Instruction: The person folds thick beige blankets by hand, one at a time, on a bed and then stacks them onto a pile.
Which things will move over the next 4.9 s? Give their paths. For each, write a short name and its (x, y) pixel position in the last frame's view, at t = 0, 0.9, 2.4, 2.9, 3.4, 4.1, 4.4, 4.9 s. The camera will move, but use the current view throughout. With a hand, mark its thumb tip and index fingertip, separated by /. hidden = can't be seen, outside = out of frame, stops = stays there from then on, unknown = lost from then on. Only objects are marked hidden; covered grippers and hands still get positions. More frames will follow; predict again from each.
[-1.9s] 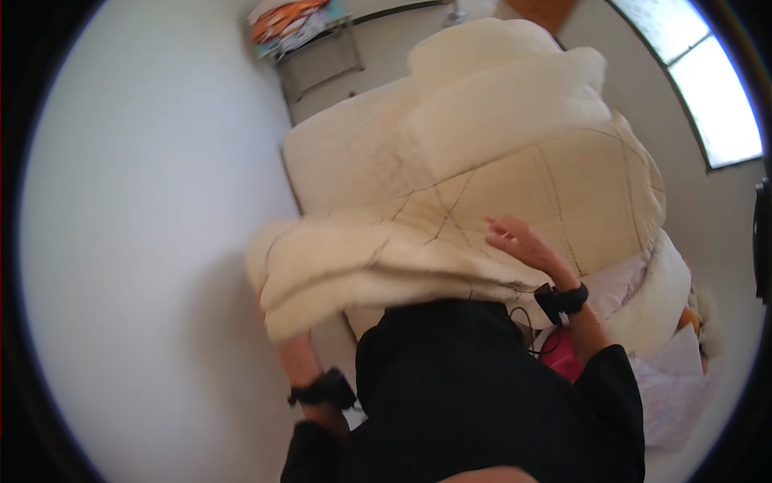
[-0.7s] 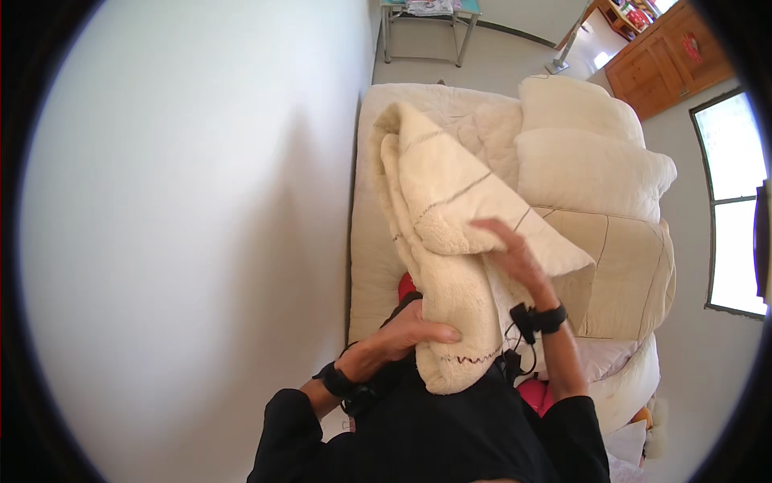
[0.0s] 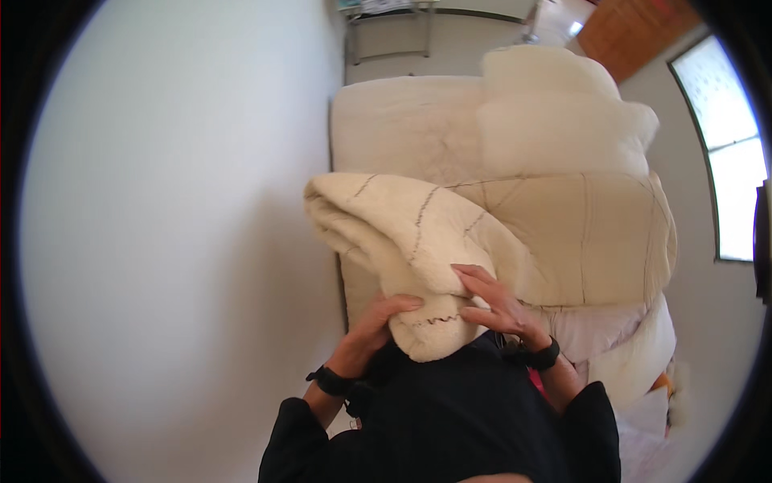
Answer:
beige blanket with dark stitching: (489, 242) (460, 248) (456, 339) (472, 343) (562, 301) (621, 246) (612, 238) (622, 240)
left hand: (415, 307)/(420, 282) (322, 234)/(337, 230) (274, 181)/(289, 179) (285, 193)/(305, 182) (440, 130)/(454, 124) (600, 180)/(605, 161) (601, 182)/(606, 165) (621, 194)/(614, 188)
right hand: (465, 313)/(457, 270) (551, 361)/(561, 341) (382, 448)/(390, 436) (392, 439)/(403, 429) (489, 411)/(507, 399) (598, 311)/(598, 309) (583, 312)/(582, 315) (621, 296)/(617, 298)

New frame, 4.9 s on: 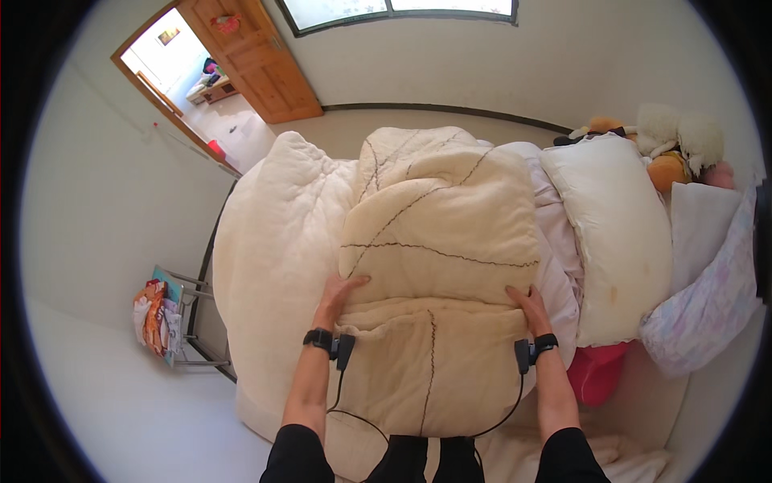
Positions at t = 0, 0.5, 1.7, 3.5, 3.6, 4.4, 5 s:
beige blanket with dark stitching: (437, 278) (433, 303) (391, 280) (440, 278) (441, 278) (359, 310) (437, 271)
left hand: (368, 278)/(365, 273) (324, 424)/(328, 407) (309, 384)/(310, 378) (413, 216)/(422, 213) (392, 201)/(402, 200) (194, 320)/(206, 310) outside
right hand: (515, 291)/(520, 281) (509, 416)/(514, 402) (287, 359)/(263, 336) (529, 288)/(514, 282) (528, 293)/(515, 288) (469, 406)/(455, 398) (478, 415)/(471, 403)

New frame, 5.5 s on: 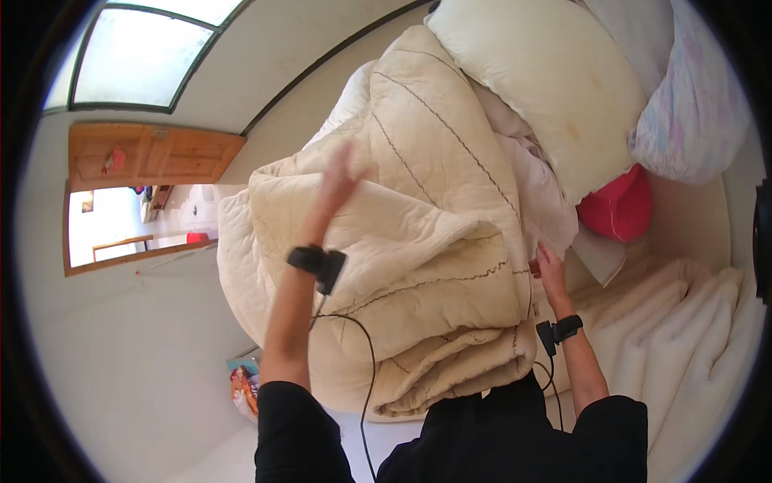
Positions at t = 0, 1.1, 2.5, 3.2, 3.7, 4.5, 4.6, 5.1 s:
beige blanket with dark stitching: (416, 242) (422, 222) (408, 250) (399, 248) (418, 252) (383, 287) (373, 292) (407, 264)
left hand: (378, 171)/(364, 148) (364, 207)/(354, 204) (364, 304)/(351, 299) (434, 211)/(419, 204) (280, 254)/(269, 250) (318, 375)/(323, 363) (287, 368)/(285, 352) (419, 217)/(398, 191)
right hand: (543, 253)/(542, 244) (519, 200)/(514, 206) (537, 273)/(536, 269) (536, 273)/(538, 270) (528, 270)/(531, 266) (534, 291)/(539, 271) (531, 293)/(535, 275) (529, 302)/(531, 287)

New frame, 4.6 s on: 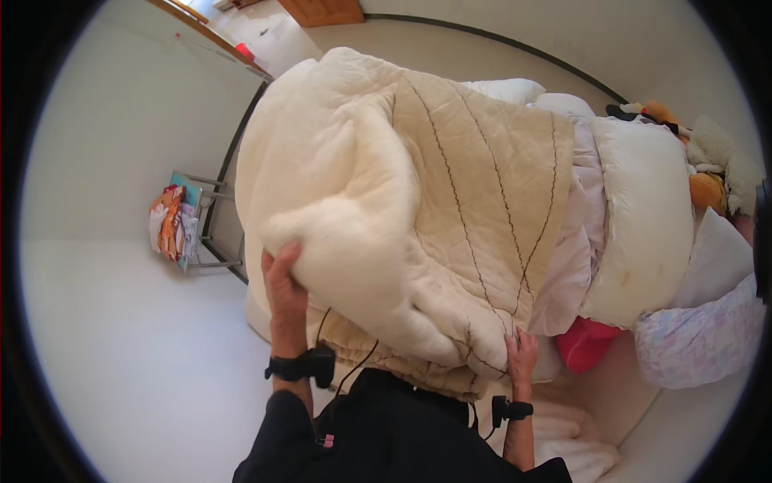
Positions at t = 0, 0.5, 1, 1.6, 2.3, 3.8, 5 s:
beige blanket with dark stitching: (422, 242) (462, 244) (454, 222) (459, 210) (495, 211) (438, 267) (441, 241)
left hand: (300, 250)/(302, 229) (517, 227)/(516, 194) (383, 174)/(367, 165) (400, 158)/(403, 149) (322, 122)/(341, 103) (352, 380)/(367, 348) (328, 345)/(338, 341)
right hand: (507, 339)/(517, 328) (515, 345)/(521, 336) (523, 252)/(539, 251) (539, 215)/(544, 209) (635, 282)/(636, 264) (480, 389)/(480, 369) (456, 368)/(447, 352)

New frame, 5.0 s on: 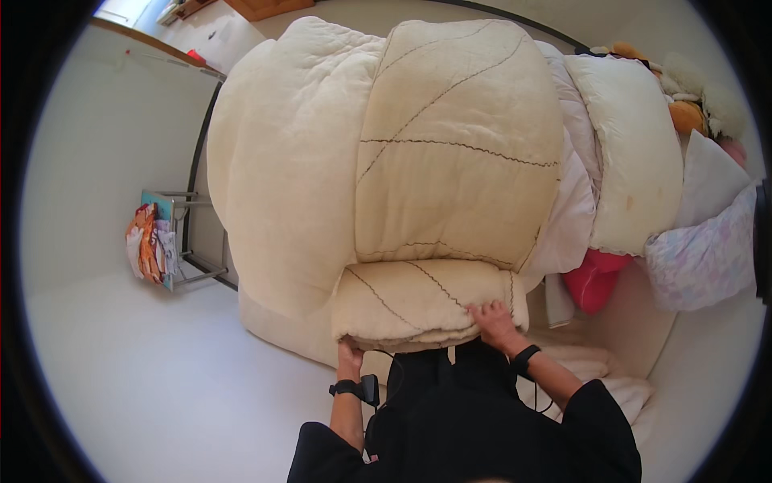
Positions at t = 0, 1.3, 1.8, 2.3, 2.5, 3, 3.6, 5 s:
beige blanket with dark stitching: (446, 193) (466, 150) (475, 141) (452, 168) (453, 166) (471, 140) (500, 74) (502, 249)
left hand: (346, 324)/(355, 319) (379, 143)/(375, 140) (404, 72)/(400, 72) (309, 270)/(313, 247) (313, 169)/(316, 158) (398, 61)/(400, 71) (317, 110)/(322, 84) (354, 293)/(364, 248)
right hand: (487, 321)/(475, 305) (562, 166)/(573, 161) (561, 135)/(562, 132) (566, 316)/(562, 295) (584, 224)/(579, 218) (562, 113)/(566, 97) (653, 172)/(659, 150) (620, 304)/(628, 277)

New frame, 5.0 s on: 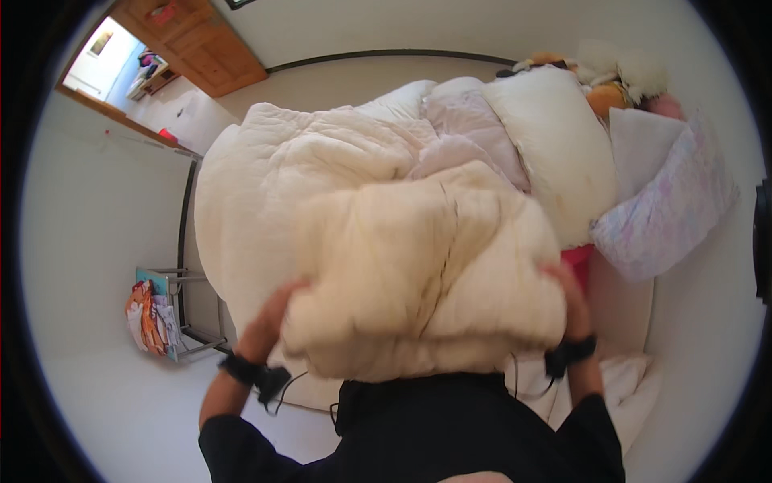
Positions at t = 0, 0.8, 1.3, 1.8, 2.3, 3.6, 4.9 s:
beige blanket with dark stitching: (425, 272) (398, 211) (411, 162) (414, 177) (394, 219) (382, 216) (409, 200)
left hand: (314, 316)/(318, 284) (259, 189)/(260, 175) (316, 53)/(338, 40) (329, 107)/(331, 79) (271, 235)/(284, 235) (252, 242)/(254, 231) (277, 254)/(280, 236)
right hand: (544, 292)/(544, 268) (474, 242)/(456, 235) (403, 235)/(380, 230) (510, 258)/(492, 241) (506, 272)/(480, 264) (480, 273)/(476, 265) (515, 215)/(508, 207)

